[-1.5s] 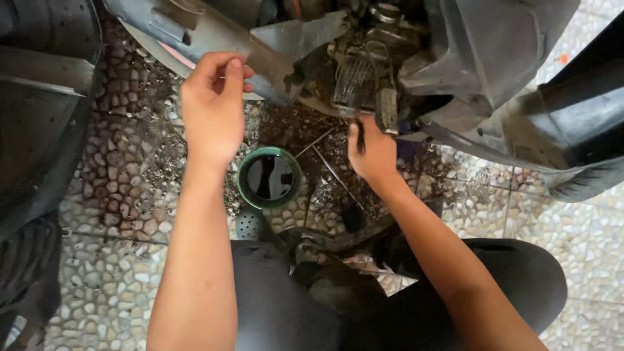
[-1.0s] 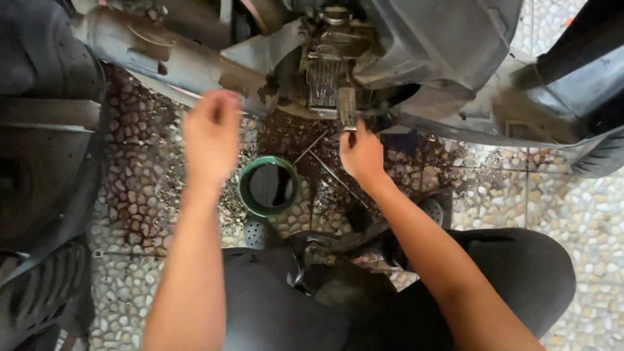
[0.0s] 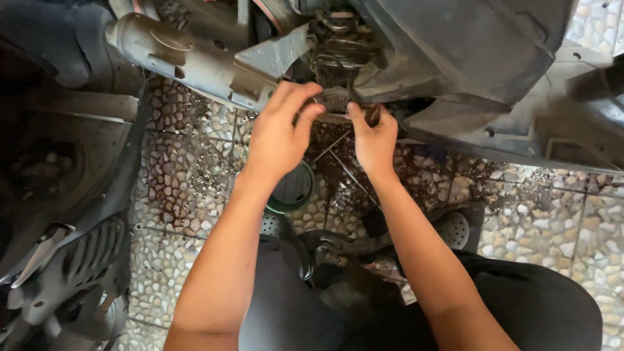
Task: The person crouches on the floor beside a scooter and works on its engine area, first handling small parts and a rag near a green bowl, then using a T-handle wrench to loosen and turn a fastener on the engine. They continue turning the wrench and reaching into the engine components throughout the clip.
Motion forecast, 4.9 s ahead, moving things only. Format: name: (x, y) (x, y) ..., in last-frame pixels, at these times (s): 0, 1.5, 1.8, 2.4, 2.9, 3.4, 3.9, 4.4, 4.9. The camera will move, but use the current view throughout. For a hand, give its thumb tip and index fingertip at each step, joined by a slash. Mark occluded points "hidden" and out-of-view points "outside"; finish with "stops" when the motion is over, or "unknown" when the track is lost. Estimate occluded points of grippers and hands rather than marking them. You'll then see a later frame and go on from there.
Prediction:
folding metal footpeg: (334, 98) (358, 48) stops
left hand: (319, 105)/(317, 88) (164, 85)/(173, 80) (183, 86)/(186, 86) (200, 90)/(201, 89) (207, 88)/(207, 84) (212, 88)/(214, 87) (216, 91)/(218, 89) (226, 93)/(227, 88) (226, 96)/(226, 89)
right hand: (353, 105)/(356, 115) (364, 128)/(365, 123) (330, 125)/(325, 116) (334, 139)/(326, 114) (362, 152)/(363, 126) (369, 144)/(366, 137) (359, 136)/(359, 132) (341, 133)/(342, 133) (332, 142)/(332, 139)

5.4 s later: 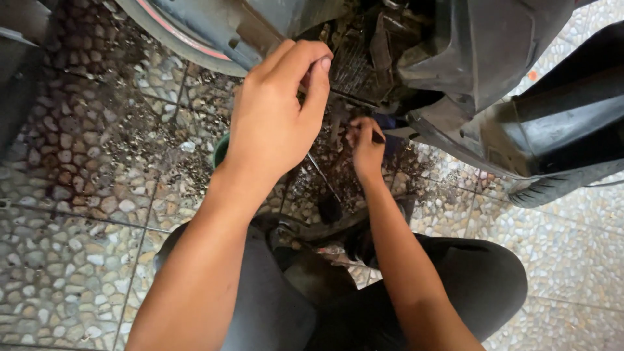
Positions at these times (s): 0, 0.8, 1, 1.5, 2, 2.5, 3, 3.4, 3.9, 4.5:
left hand: (325, 64)/(325, 56) (327, 70)/(328, 63) (327, 70)/(327, 63) (328, 70)/(328, 63) (331, 75)/(333, 66) (329, 77)/(331, 69) (337, 75)/(339, 68) (334, 72)/(335, 64) (332, 70)/(333, 68) (331, 70)/(330, 68)
right hand: (366, 119)/(354, 126) (386, 109)/(372, 114) (386, 128)/(373, 130) (374, 118)/(365, 122) (353, 124)/(350, 124) (356, 117)/(353, 118) (374, 130)/(374, 129) (374, 138)/(374, 135) (377, 137)/(377, 136) (392, 128)/(394, 127)

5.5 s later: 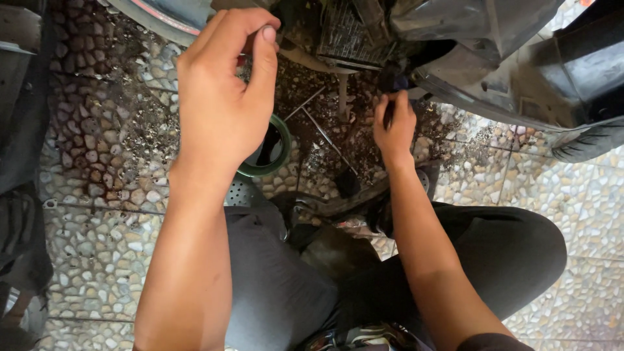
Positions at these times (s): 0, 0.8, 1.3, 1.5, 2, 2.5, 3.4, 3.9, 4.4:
left hand: (269, 29)/(269, 28) (271, 32)/(276, 32) (265, 39)/(264, 29) (256, 35)/(254, 37) (253, 30)/(250, 36) (254, 40)/(254, 36) (248, 36)/(242, 41) (259, 33)/(254, 45) unknown
right hand: (383, 96)/(389, 99) (370, 95)/(372, 87) (336, 120)/(338, 113) (341, 108)/(340, 98) (329, 119)/(333, 116) (327, 114)/(334, 74) (337, 114)/(332, 74) (335, 116)/(334, 79) (336, 125)/(338, 94)

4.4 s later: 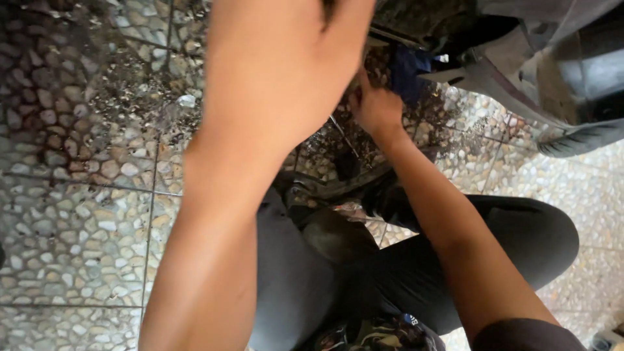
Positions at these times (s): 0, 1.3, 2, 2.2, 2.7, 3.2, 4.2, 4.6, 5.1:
right hand: (353, 97)/(361, 61) (367, 104)/(373, 60) (367, 97)/(383, 52) (368, 97)/(383, 52) (353, 91)/(363, 58) (363, 88)/(386, 47) (362, 101)/(358, 108) (348, 122)/(342, 127) (322, 170)/(321, 173)

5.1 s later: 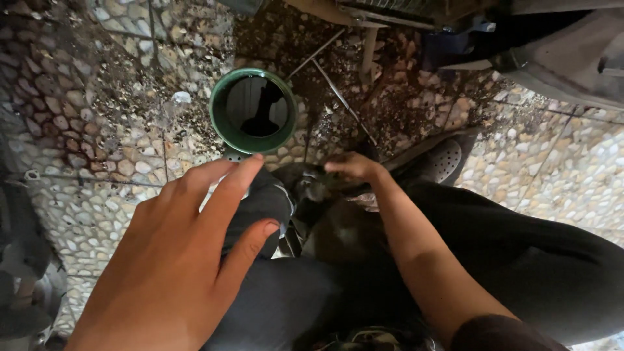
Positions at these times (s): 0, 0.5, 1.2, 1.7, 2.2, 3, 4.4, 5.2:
blue rag: (444, 49) (444, 49) (444, 49) (444, 49) (457, 41) (341, 119) (313, 120) (324, 130)
long dark greasy rag: (336, 183) (333, 176) (340, 157) stops
left hand: (267, 232)/(249, 160) (269, 234)/(251, 165) (280, 242)/(270, 180) (260, 164)/(244, 116) (274, 144)/(260, 101) (259, 148)/(244, 97) (274, 144)/(267, 90) (280, 140)/(269, 98)
right hand: (327, 165)/(330, 165) (322, 154)/(327, 158) (337, 105)/(340, 106) (412, 75)/(420, 58) (403, 79)/(411, 73) (307, 131)/(305, 125) (334, 125)/(340, 112) (356, 85)/(373, 90)

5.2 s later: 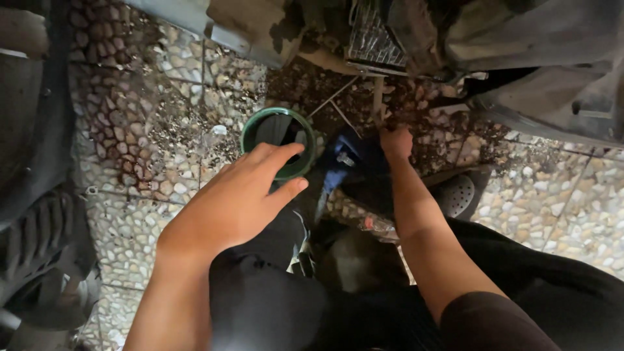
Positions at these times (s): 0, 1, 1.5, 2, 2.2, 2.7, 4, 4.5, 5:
rusty open-end wrench: (392, 127) outside hidden hidden hidden hidden hidden outside (357, 160)
left hand: (302, 183)/(295, 146) (400, 183)/(405, 146) (371, 130)/(373, 116) (423, 194)/(423, 201) (441, 216)/(440, 230) (420, 219)/(427, 189) (385, 187)/(390, 195) (377, 187)/(376, 184) (287, 123)/(270, 136)
right hand: (381, 127)/(398, 131) (445, 184)/(436, 166) (445, 194)/(445, 150) (477, 176)/(491, 169) (478, 181)/(488, 167) (458, 208)/(444, 196) (428, 218)/(416, 206) (388, 209)/(389, 196) (369, 122)/(370, 125)

